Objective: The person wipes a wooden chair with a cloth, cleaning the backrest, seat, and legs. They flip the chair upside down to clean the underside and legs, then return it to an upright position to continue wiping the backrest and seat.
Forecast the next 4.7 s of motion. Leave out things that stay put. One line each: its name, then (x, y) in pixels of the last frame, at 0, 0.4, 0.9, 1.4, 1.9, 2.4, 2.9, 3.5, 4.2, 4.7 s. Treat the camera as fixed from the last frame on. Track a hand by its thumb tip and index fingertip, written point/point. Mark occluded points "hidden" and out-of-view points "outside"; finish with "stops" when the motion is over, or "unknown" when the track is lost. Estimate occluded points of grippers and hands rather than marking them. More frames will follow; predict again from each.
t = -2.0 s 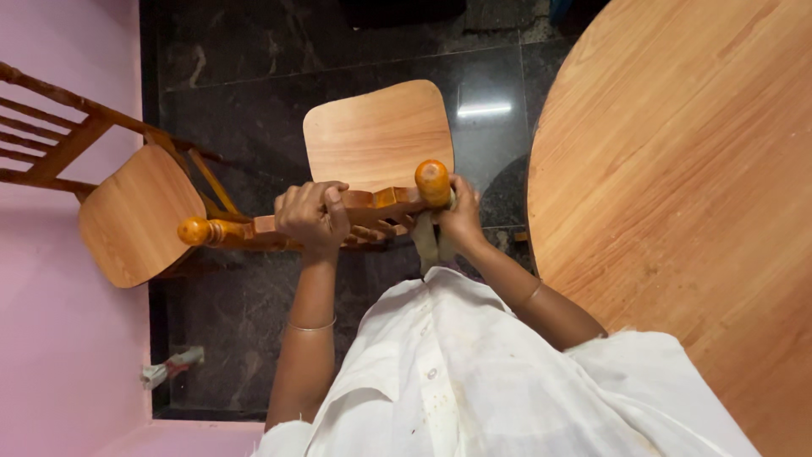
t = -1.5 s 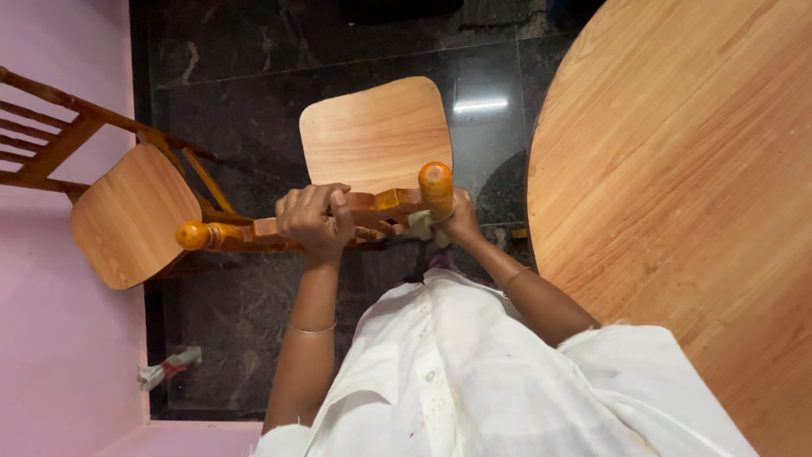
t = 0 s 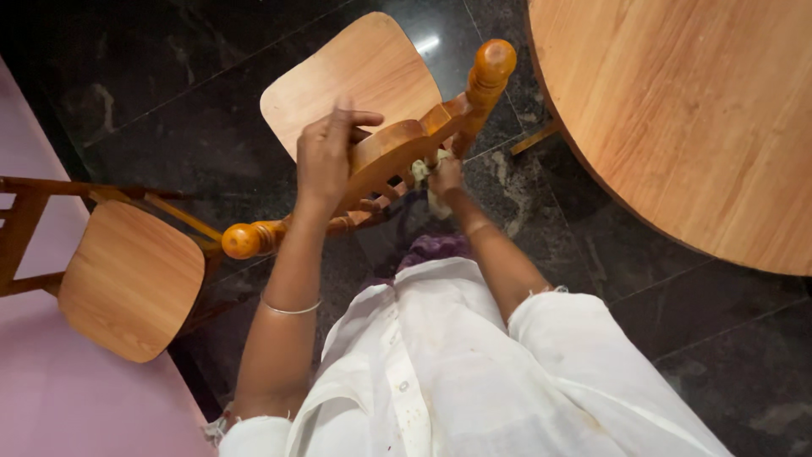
wooden chair with slatted backrest: (374, 129) (376, 127) (382, 122) (386, 127) (387, 133) (397, 123) (393, 125) (398, 121) (390, 141) (388, 143)
olive green cloth: (429, 169) (421, 194) (419, 201) (416, 206) (407, 206) (415, 190) (403, 196) (412, 185) (385, 216) (385, 205)
left hand: (343, 100)/(374, 122) (313, 123)/(348, 139) (298, 131)/(340, 148) (296, 124)/(336, 142) (337, 119)/(372, 143) (341, 115)/(377, 139) (341, 110)/(377, 134) (346, 108)/(381, 131) (355, 114)/(387, 135) (378, 140)/(375, 142)
right hand: (428, 169)/(433, 157) (429, 178)/(443, 153) (436, 173)/(440, 154) (429, 176)/(438, 166) (418, 205)/(433, 164) (417, 181)/(426, 158) (399, 197)/(408, 183) (394, 193)/(414, 177) (368, 228)/(380, 211) (356, 210)/(379, 204)

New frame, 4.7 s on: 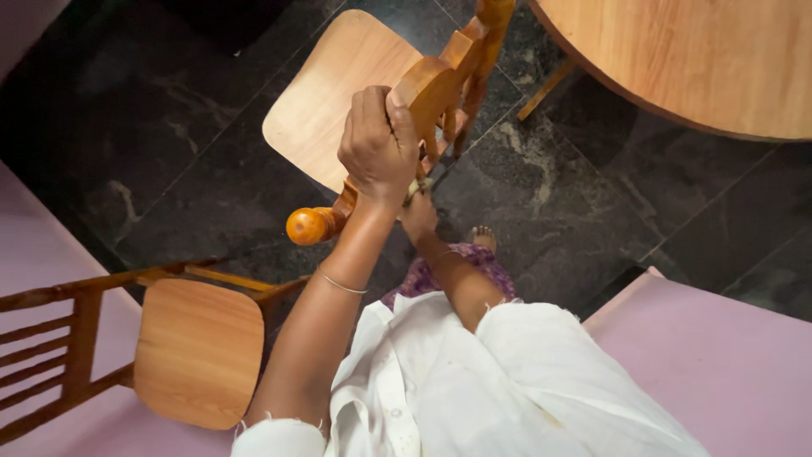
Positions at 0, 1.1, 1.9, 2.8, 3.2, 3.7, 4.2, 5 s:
wooden chair with slatted backrest: (406, 95) (407, 90) (407, 77) (401, 74) (398, 71) (400, 66) (389, 55) (395, 49)
olive green cloth: (416, 187) (407, 203) (440, 224) (459, 216) (444, 151) (453, 190) (462, 136) (476, 136)
left hand: (396, 94)/(393, 100) (390, 87)/(389, 104) (390, 74)/(390, 90) (391, 81)/(391, 94) (388, 87)/(389, 100) (382, 81)/(385, 94) (435, 64)/(427, 69) (434, 62)/(423, 70)
right hand: (390, 198)/(410, 188) (400, 216)/(401, 206) (439, 228)/(445, 211) (453, 216)/(454, 202) (430, 185)/(424, 152) (452, 197)/(456, 182) (426, 160)/(430, 131) (477, 149)/(481, 124)

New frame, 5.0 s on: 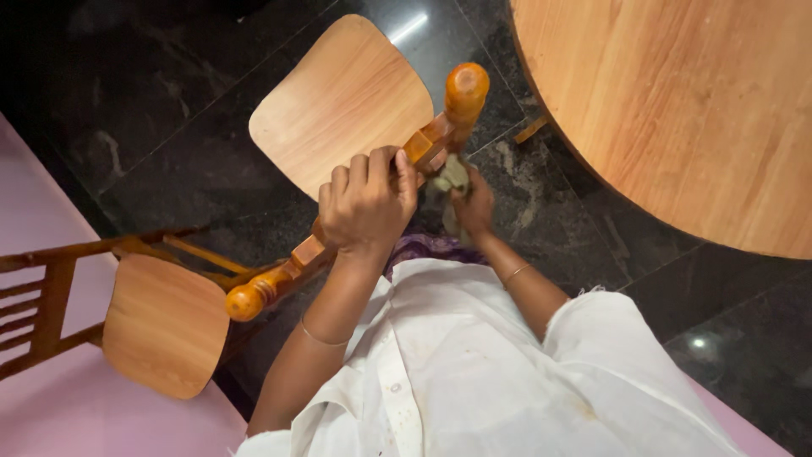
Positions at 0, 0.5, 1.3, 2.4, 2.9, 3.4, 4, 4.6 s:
wooden chair with slatted backrest: (360, 135) (358, 130) (346, 158) (308, 224) (304, 219) (278, 207) (248, 200) (186, 187)
olive green cloth: (450, 178) (456, 158) (489, 101) (368, 259) (395, 270) (273, 268) (341, 253) (288, 232)
left hand: (397, 151)/(387, 155) (390, 148)/(381, 154) (386, 174)/(379, 178) (232, 266)/(235, 251) (235, 241)/(208, 231) (171, 267)/(175, 265) (123, 296)/(170, 268) (99, 270)/(148, 253)
right hand: (450, 191)/(457, 167) (419, 174)/(428, 152) (519, 86)/(478, 74) (373, 244)/(365, 249) (393, 263)/(398, 258) (304, 279)/(298, 271) (339, 256)/(344, 252) (288, 246)/(280, 246)

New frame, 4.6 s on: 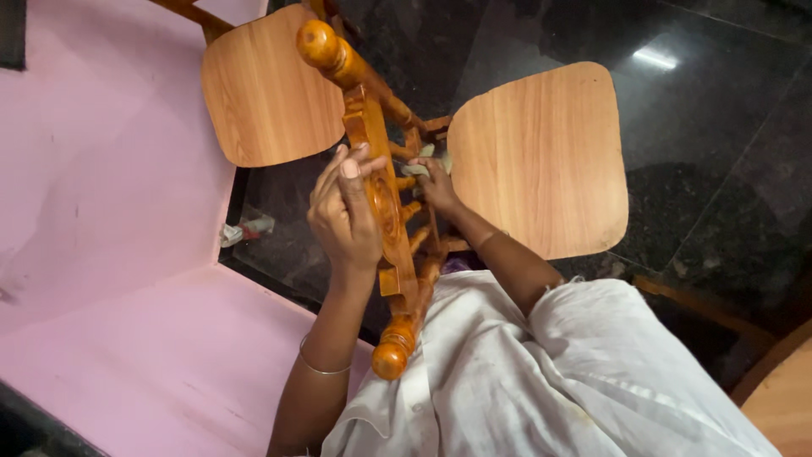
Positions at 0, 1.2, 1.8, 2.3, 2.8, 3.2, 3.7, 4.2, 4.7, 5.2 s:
wooden chair with slatted backrest: (480, 171) (478, 132) (474, 130) (470, 123) (465, 137) (453, 161) (458, 193) (420, 230) (402, 215) (393, 244)
olive green cloth: (429, 161) (417, 113) (430, 138) (415, 112) (379, 66) (390, 99) (400, 88) (295, 79) (357, 179) (365, 271)
left hand: (348, 165)/(378, 160) (341, 146)/(368, 137) (340, 148)/(370, 140) (338, 149)/(369, 146) (336, 164)/(369, 159) (330, 187)/(365, 178) (337, 192)/(369, 187) (303, 202)/(234, 164) (287, 195)/(275, 138) (315, 176)/(338, 165)
right hand: (417, 172)/(411, 162) (406, 131)/(396, 126) (434, 152)/(436, 140) (415, 159)/(403, 132) (434, 69)/(394, 56) (401, 86)/(393, 86) (403, 85)/(397, 87) (339, 118)/(318, 108) (404, 219)/(392, 217) (357, 313)/(351, 294)

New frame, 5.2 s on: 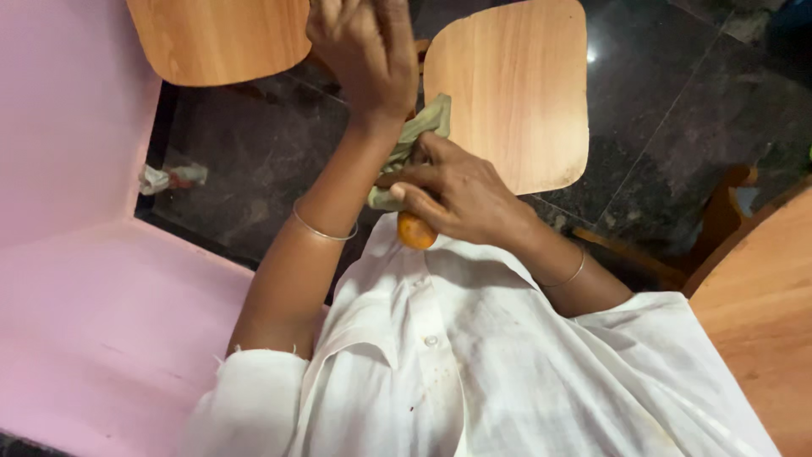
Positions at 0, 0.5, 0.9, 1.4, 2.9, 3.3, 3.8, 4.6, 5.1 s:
wooden chair with slatted backrest: (457, 99) (451, 129) (448, 130) (451, 124) (538, 46) (521, 10) outside outside outside
olive green cloth: (412, 146) (378, 354) (362, 275) (345, 371) (489, 79) (456, 81) (447, 54) (442, 84) (452, 93)
left hand: outside/(399, 7) (418, 4)/(413, 11) outside/(423, 9) outside/(424, 5) outside outside outside stops
right hand: (405, 190)/(391, 178) (477, 194)/(461, 198) (362, 226)/(376, 204) (423, 189)/(421, 170) (433, 146)/(444, 113) (428, 145)/(424, 127) (419, 137)/(406, 122) (423, 169)/(404, 158) (430, 165)/(437, 149)

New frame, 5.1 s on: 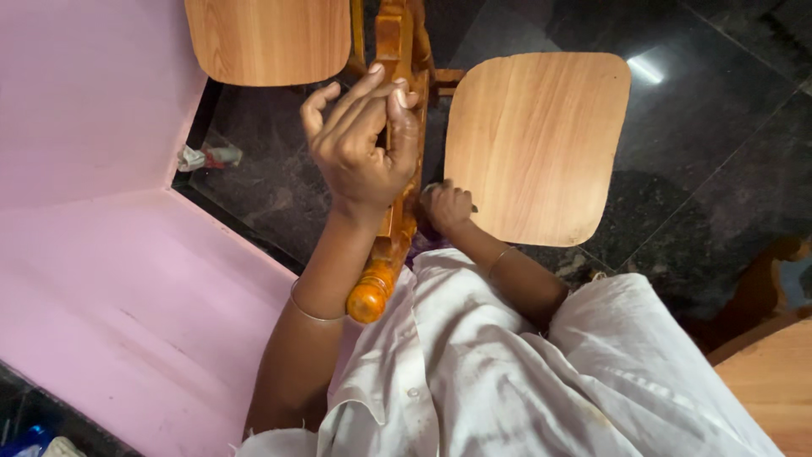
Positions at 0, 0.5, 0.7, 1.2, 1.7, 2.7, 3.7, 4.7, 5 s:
wooden chair with slatted backrest: (476, 146) (480, 144) (480, 142) (483, 141) (488, 132) (486, 135) (483, 148) stops
olive green cloth: (431, 193) (440, 125) (446, 128) (448, 75) (488, 142) (444, 56) (505, 302) (611, 139) (574, 185)
left hand: (395, 96)/(410, 105) (398, 89)/(412, 98) (397, 86)/(412, 94) (400, 89)/(417, 96) (409, 88)/(421, 98) (409, 81)/(424, 87) (403, 202)/(404, 174) (474, 205)/(458, 202) (471, 207)/(453, 203)
right hand: (424, 208)/(435, 192) (427, 159)/(414, 135) (427, 158)/(430, 143) (420, 131)/(412, 106) (440, 148)/(449, 138) (437, 91)/(441, 91) (530, 286)/(542, 277) (517, 170)/(543, 147) (522, 258)/(506, 240)

